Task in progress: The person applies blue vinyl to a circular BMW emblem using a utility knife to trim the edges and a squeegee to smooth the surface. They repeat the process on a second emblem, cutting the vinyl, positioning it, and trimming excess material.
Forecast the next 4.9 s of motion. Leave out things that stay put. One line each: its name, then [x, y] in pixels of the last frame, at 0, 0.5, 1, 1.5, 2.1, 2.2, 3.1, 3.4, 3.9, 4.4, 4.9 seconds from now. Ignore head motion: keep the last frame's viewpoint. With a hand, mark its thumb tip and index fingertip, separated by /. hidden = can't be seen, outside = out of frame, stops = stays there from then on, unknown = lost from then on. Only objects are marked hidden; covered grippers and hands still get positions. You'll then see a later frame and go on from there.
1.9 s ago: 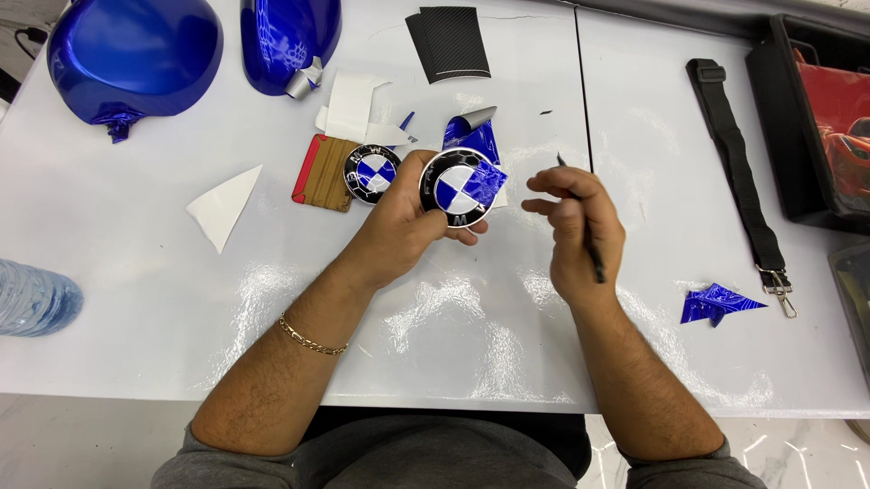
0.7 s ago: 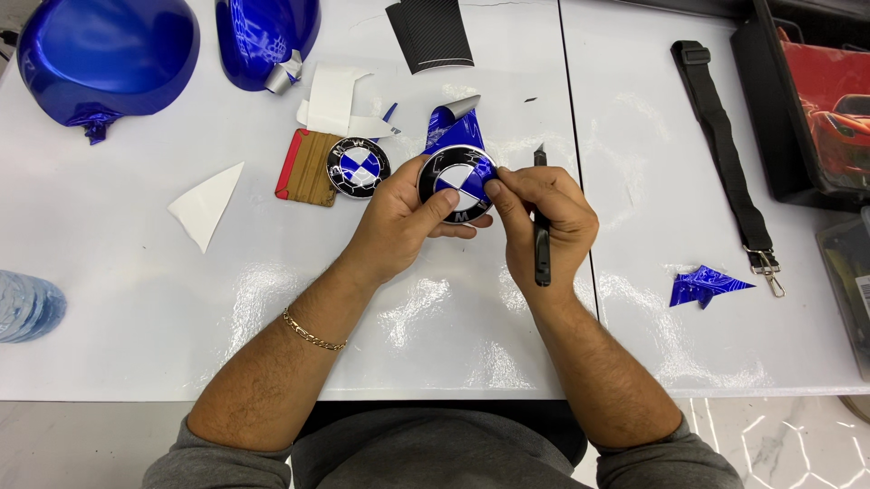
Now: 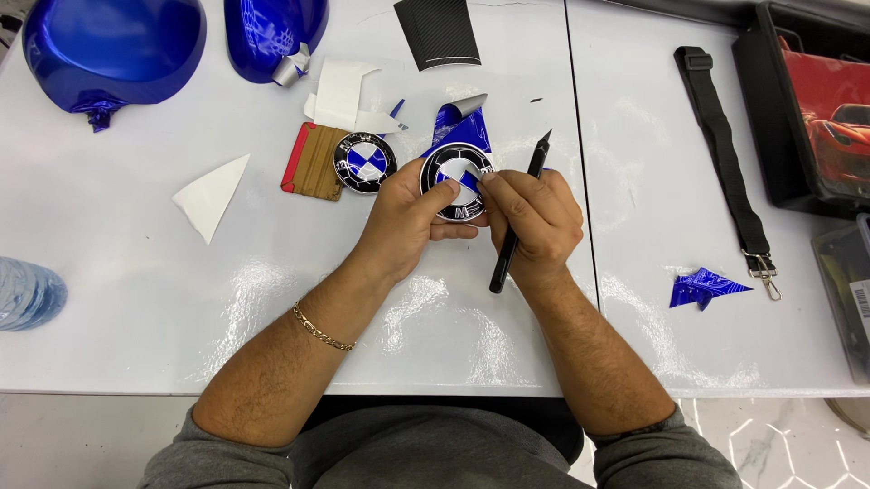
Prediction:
black and red utility knife: [519, 213] [522, 215] [525, 219] [534, 213] [532, 205] [535, 204] [538, 211] stops
small blue vinyl piece: [474, 178] [481, 170] [486, 178] [486, 177] [491, 181] [484, 187] [482, 190] [479, 196] [482, 211] [478, 199] [474, 201]
left hand: [457, 180]/[462, 169] [463, 183]/[468, 167] [463, 186]/[469, 168] [466, 184]/[472, 166] [465, 189]/[472, 170] [464, 189]/[474, 173] [462, 195]/[474, 176] [460, 198]/[473, 180] [458, 205]/[474, 186] stops
right hand: [486, 178]/[481, 179] [497, 171]/[494, 178] [501, 176]/[500, 184] [505, 175]/[503, 182] [476, 183]/[494, 162] [481, 177]/[490, 170] [484, 188]/[492, 184] [474, 202]/[487, 187] [476, 210]/[489, 202] [470, 202]/[487, 188] [470, 200]/[486, 189]

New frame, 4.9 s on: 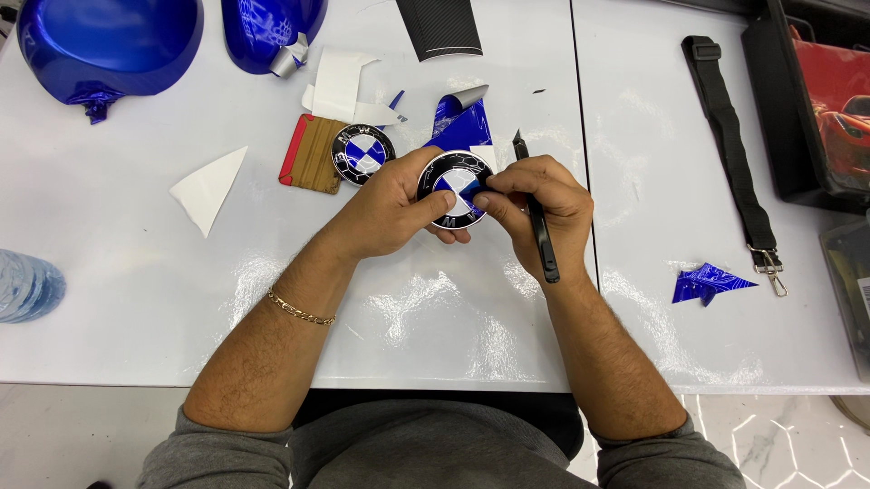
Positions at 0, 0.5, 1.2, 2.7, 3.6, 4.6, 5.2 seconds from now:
black and red utility knife: [536, 208] [538, 208] [539, 208] [539, 206] [531, 217] [464, 253] [464, 253]
small blue vinyl piece: [474, 194] [475, 197] [478, 197] [474, 214] [471, 193] [468, 193] [474, 197]
left hand: [457, 200]/[471, 183] [454, 202]/[472, 186] [458, 199]/[471, 182] [453, 207]/[468, 187] [438, 199]/[450, 160] [434, 188]/[461, 123] [450, 182]/[458, 183]
right hand: [471, 194]/[487, 181] [477, 195]/[491, 183] [475, 191]/[492, 171] [481, 204]/[491, 192] [473, 198]/[484, 187] [466, 197]/[472, 206] [478, 201]/[490, 228]

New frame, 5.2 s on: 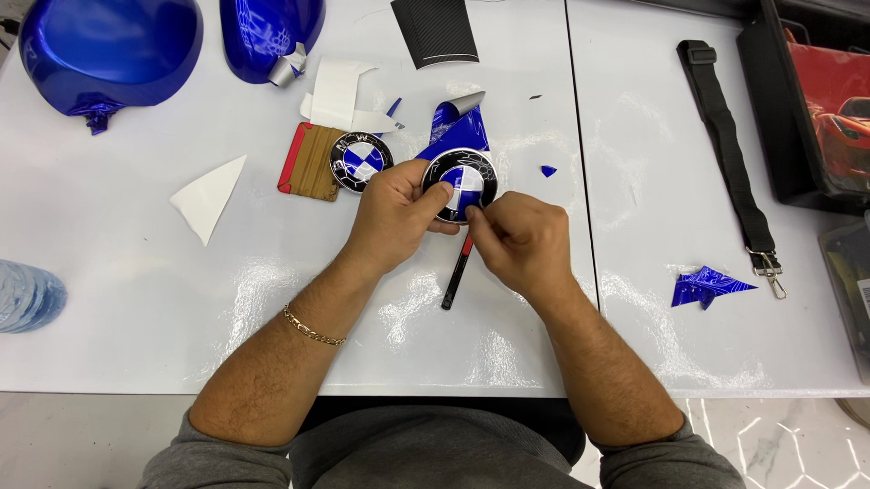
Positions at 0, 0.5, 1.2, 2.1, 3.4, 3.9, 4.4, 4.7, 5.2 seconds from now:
round BMW emblem: [459, 186] [457, 184] [445, 171] [451, 176] [458, 180] [458, 179] [461, 181] [468, 190] [461, 184]
left hand: [445, 189]/[453, 190] [444, 187]/[453, 188] [432, 176]/[442, 178] [441, 177]/[450, 180] [446, 184]/[454, 184] [445, 183]/[453, 183] [448, 184]/[458, 184] [455, 193]/[463, 194] [450, 185]/[460, 186]
right hand: [473, 208]/[485, 235] [474, 209]/[477, 222] [456, 200]/[477, 180] [472, 191]/[484, 184] [465, 194]/[494, 189] [470, 191]/[487, 163] [472, 187]/[480, 171] [464, 198]/[488, 185] [481, 182]/[480, 176]

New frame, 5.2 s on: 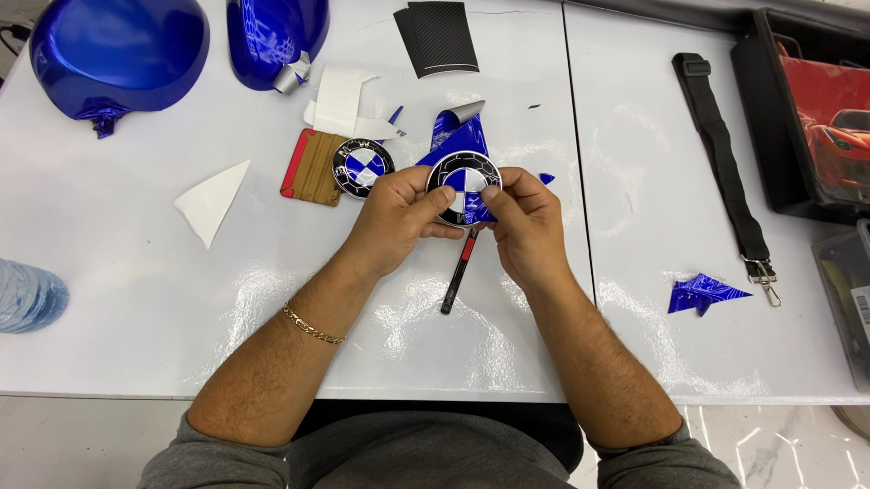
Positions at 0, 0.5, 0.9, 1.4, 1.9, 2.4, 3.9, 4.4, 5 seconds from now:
round BMW emblem: [464, 189] [461, 186] [460, 182] [470, 188] [456, 172] [433, 166] [465, 136] [449, 155] [470, 179]
black and red utility knife: [462, 264] [462, 264] [462, 264] [462, 264] [462, 264] [462, 264] [619, 106] [535, 209] [579, 256]
small blue vinyl piece: [477, 208] [480, 203] [479, 197] [488, 204] [478, 188] [453, 185] [483, 173] [470, 199] [481, 213]
left hand: [452, 190]/[462, 191] [452, 188]/[460, 188] [447, 183]/[456, 185] [457, 191]/[464, 194] [441, 178]/[448, 183] [424, 171]/[431, 166] [457, 146]/[460, 107] [447, 181]/[448, 121] [462, 202]/[472, 132]
right hand: [484, 187]/[482, 182] [459, 208]/[476, 183] [466, 209]/[475, 177] [438, 226]/[472, 179] [485, 208]/[494, 199] [452, 240]/[488, 257] [630, 115]/[578, 73] [543, 205]/[558, 212] [493, 190]/[527, 180]

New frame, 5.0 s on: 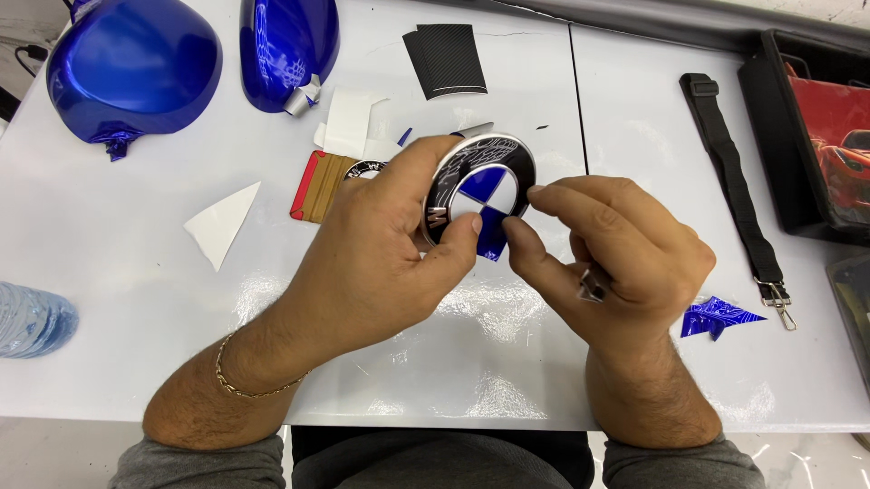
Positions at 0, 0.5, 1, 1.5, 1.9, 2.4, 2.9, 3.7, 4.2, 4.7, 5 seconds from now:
round BMW emblem: [481, 200] [489, 200] [486, 198] [478, 190] [468, 177] [458, 178] [451, 168] [465, 188] stops
black and red utility knife: [593, 281] [573, 262] [565, 241] [567, 233] [620, 159] [571, 195] [568, 213] [543, 223] stops
small blue vinyl piece: [492, 234] [495, 232] [493, 228] [489, 219] [483, 217] [480, 225] [470, 205] [480, 223] stops
left hand: [473, 223]/[483, 154] [480, 225]/[486, 175] [481, 222]/[484, 178] [468, 208]/[481, 150] [460, 192]/[472, 153] [475, 189]/[456, 161] [435, 181]/[453, 144] [450, 201]/[463, 159] [456, 206]/[465, 168] stops
right hand: [504, 211]/[538, 201] [501, 195]/[528, 201] [502, 190]/[524, 201] [511, 191]/[528, 194] [608, 174]/[601, 146] [563, 200]/[553, 166] [546, 217]/[581, 201] [530, 224]/[543, 225] [537, 220]/[547, 231] [533, 220]/[542, 232] [530, 221]/[544, 233]

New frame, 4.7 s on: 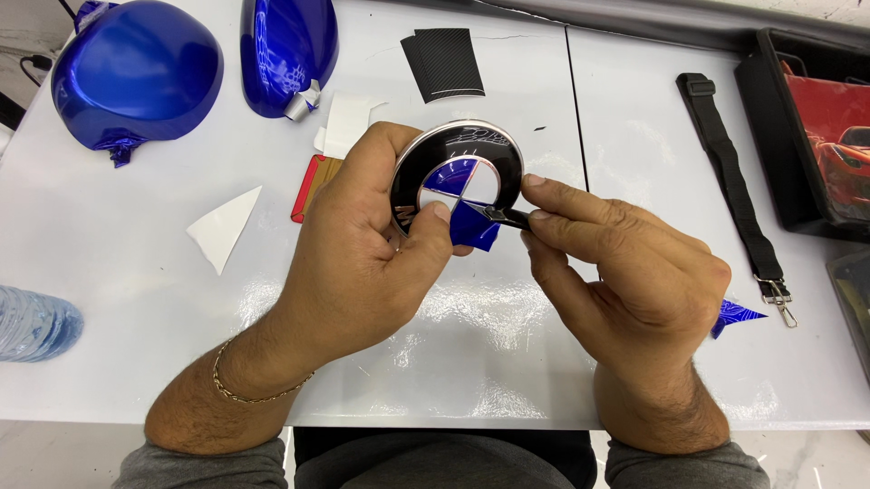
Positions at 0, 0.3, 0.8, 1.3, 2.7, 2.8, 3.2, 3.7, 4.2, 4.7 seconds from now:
left hand: [444, 205]/[455, 170] [444, 204]/[454, 170] [443, 206]/[454, 171] [444, 210]/[454, 175] [448, 209]/[453, 177] [449, 207]/[453, 172] [440, 209]/[451, 173] [439, 207]/[439, 174] stops

